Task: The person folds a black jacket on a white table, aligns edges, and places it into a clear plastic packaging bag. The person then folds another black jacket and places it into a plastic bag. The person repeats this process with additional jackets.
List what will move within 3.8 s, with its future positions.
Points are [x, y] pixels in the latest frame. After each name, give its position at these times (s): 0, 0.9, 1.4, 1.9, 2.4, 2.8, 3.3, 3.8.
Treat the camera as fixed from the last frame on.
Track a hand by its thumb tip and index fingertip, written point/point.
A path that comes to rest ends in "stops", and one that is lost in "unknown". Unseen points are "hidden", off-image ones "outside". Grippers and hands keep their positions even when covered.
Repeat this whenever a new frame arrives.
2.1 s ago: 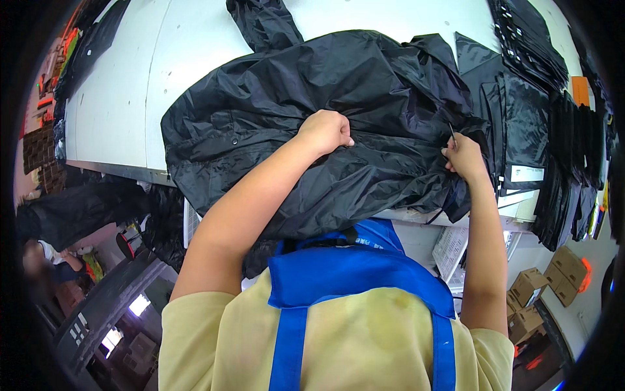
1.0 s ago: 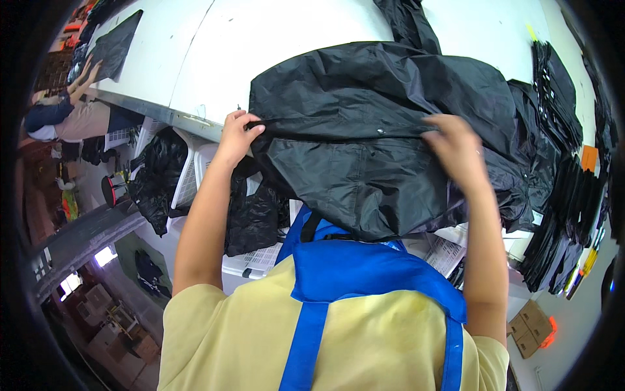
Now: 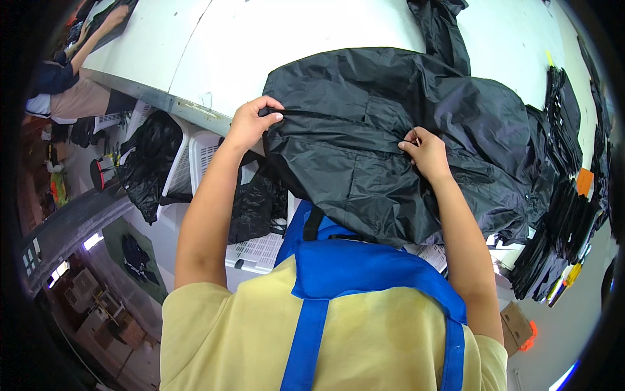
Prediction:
black jacket: [400, 145] [398, 138] [395, 138] [394, 140] [403, 144] [470, 86] [426, 124] [433, 125]
thread snips on a black cord: [417, 141] [406, 167] [416, 134] [413, 133] [542, 111] hidden hidden hidden
left hand: [281, 117]/[281, 111] [273, 112]/[270, 108] [275, 109]/[272, 106] [274, 109]/[272, 104] [261, 82]/[257, 67] [87, 142]/[76, 85] [323, 166]/[317, 147] [292, 147]/[301, 146]
right hand: [402, 146]/[409, 145] [412, 167]/[407, 159] [402, 143]/[410, 145] [400, 140]/[410, 141] [529, 104]/[540, 110] [599, 204]/[604, 196] [530, 223]/[537, 219] [532, 145]/[531, 141]

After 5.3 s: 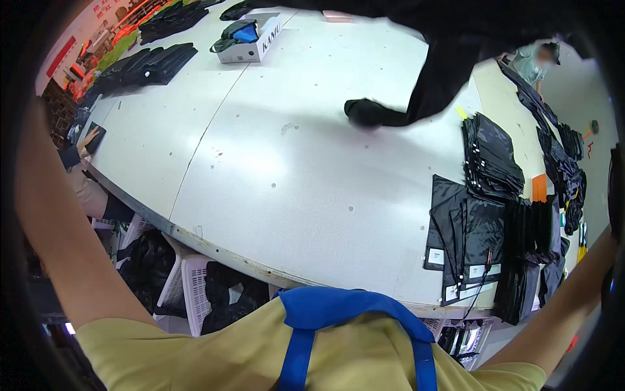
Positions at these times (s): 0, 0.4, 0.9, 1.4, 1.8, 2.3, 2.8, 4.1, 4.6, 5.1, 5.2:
black jacket: hidden [366, 113] [317, 190] [324, 206] [312, 198] [318, 186] [343, 201] [325, 204] [329, 200] [337, 204] [343, 202]

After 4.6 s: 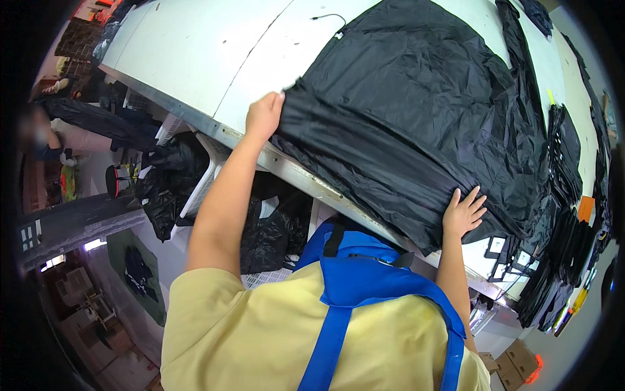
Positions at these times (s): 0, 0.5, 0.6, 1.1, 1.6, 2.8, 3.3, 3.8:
black jacket: [420, 127] [426, 134] [432, 133] [429, 119] [430, 109] [419, 142] [409, 141] [409, 141]
left hand: [281, 98]/[278, 98] [365, 76]/[359, 51] [367, 58]/[355, 37] outside outside [291, 105]/[279, 80] [276, 145]/[267, 134] [259, 144]/[258, 133]
right hand: [457, 191]/[478, 187] [446, 214]/[467, 199] [445, 217]/[465, 202] [531, 103]/[540, 108] [543, 99]/[550, 107] [429, 240]/[457, 213] [429, 259]/[434, 237] [432, 258]/[434, 236]

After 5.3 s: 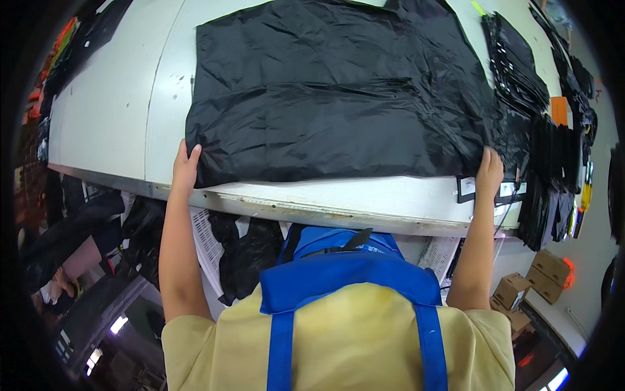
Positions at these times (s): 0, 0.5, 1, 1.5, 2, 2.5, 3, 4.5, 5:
black jacket: [342, 103] [337, 118] [347, 122] [323, 128] [323, 131] [335, 135] [338, 132] [297, 127] [300, 124]
left hand: [196, 147]/[191, 139] [198, 160]/[189, 156] [192, 170]/[184, 165] [186, 171]/[183, 175] [240, 153]/[228, 129] [284, 76]/[283, 54] [397, 82]/[405, 59] [180, 77]/[178, 77] [185, 57]/[181, 66]
right hand: [479, 155]/[481, 149] [474, 171]/[476, 172] [493, 154]/[506, 155] [402, 125]/[408, 123] [404, 147]/[408, 151] [428, 3]/outside outside [377, 66]/[388, 43] unknown

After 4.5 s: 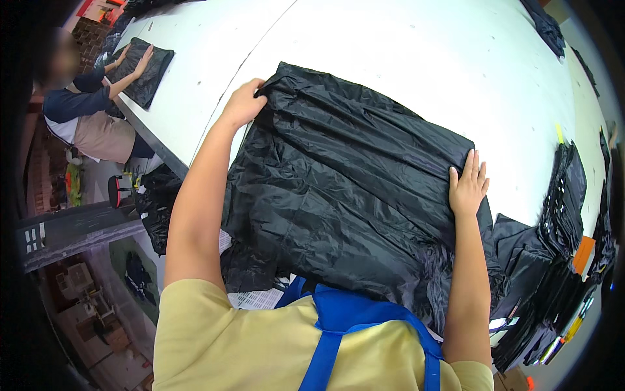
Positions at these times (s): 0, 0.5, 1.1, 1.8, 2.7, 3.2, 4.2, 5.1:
black jacket: [356, 191] [361, 185] [357, 182] [318, 227] [372, 252] [377, 246] [387, 244] [428, 267]
left hand: [268, 90]/[265, 87] [280, 70]/[272, 76] [286, 69]/[289, 65] [210, 126]/[213, 123] [280, 212]/[284, 185] [283, 203]/[287, 176] [387, 262]/[384, 214] [372, 300]/[386, 268]

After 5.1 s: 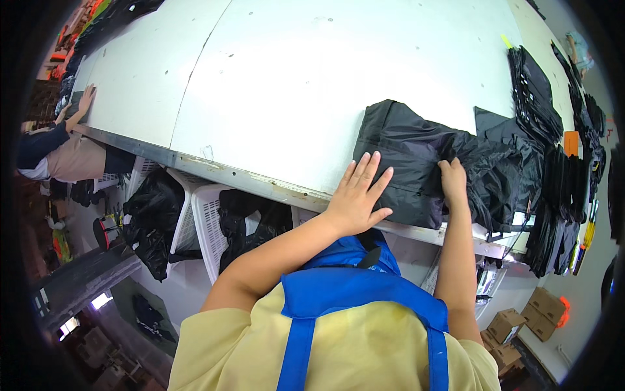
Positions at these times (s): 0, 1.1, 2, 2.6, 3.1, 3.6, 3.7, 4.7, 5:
black jacket: [430, 171] [434, 171] [477, 176] [478, 176] [455, 168] [497, 175] [497, 175] [497, 184] [516, 133]
stack of folded black garments: [542, 242] [542, 242] [542, 241] [542, 252] [558, 270] [428, 160] [420, 159] [424, 157] [444, 164]
left hand: [390, 212]/[391, 170] [413, 155]/[414, 122] [401, 203]/[417, 174] [402, 202]/[420, 174] [413, 203]/[431, 176] [360, 152]/[361, 142] [369, 156]/[358, 136] [444, 201]/[462, 191] [473, 184]/[480, 163]
right hand: [441, 162]/[445, 167] [431, 169]/[448, 147] [538, 266]/[531, 270] [533, 283]/[529, 276] [563, 311]/[563, 300] [476, 182]/[477, 169] [467, 181]/[470, 169] [517, 193]/[512, 182] [552, 129]/[553, 105]

